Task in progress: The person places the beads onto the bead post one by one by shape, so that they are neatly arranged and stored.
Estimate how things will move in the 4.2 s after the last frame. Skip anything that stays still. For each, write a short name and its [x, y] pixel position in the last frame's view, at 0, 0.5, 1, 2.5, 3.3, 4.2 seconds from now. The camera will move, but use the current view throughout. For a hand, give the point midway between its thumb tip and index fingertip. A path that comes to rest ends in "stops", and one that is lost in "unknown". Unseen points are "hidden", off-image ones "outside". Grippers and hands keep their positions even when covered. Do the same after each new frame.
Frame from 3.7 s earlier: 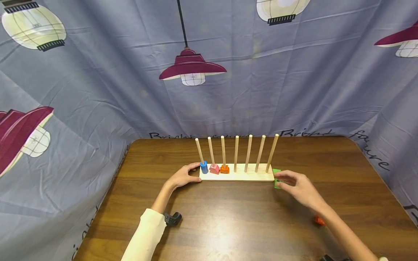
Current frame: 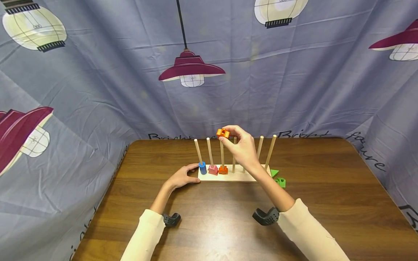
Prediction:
orange star-shaped bead: [223, 133] [221, 136] [222, 147] [223, 166] stops
green triangular bead: [282, 183] [282, 183] [282, 183] [282, 183] [283, 180] [281, 174]
right hand: [225, 134] [223, 138] [225, 149] [291, 182] [288, 181] [286, 174]

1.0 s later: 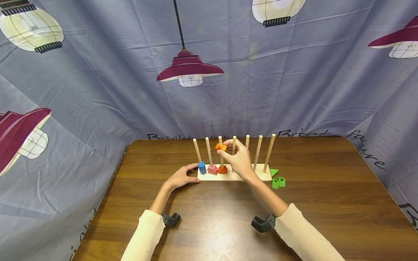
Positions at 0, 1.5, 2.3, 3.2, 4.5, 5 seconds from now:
orange star-shaped bead: [221, 147] [222, 165] stops
green triangular bead: [281, 182] [281, 182] [282, 179] [281, 174] [251, 137] [237, 132]
right hand: [224, 149] [291, 181] [288, 180] [286, 173] [258, 139] [243, 133]

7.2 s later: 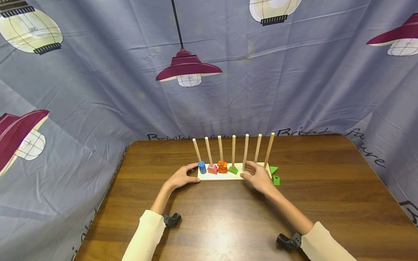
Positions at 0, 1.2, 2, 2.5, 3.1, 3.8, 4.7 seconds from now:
green triangular bead: [276, 181] [276, 179] [278, 177] [278, 162] [253, 144] [235, 134] [233, 150]
right hand: [247, 168] [281, 181] [283, 179] [284, 163] [260, 144] [240, 133] [239, 149]

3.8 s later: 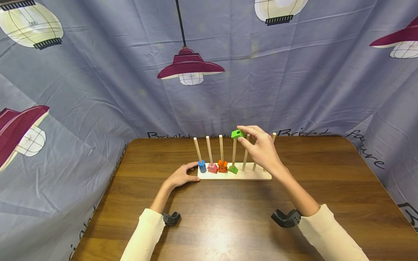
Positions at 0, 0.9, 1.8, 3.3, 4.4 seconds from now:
green triangular bead: [237, 134] [234, 149] [233, 167] stops
green triangular bead: [274, 169] [274, 169] [274, 169] [274, 169] [286, 158]
right hand: [242, 133] [240, 149] [253, 172] [278, 172] [287, 158]

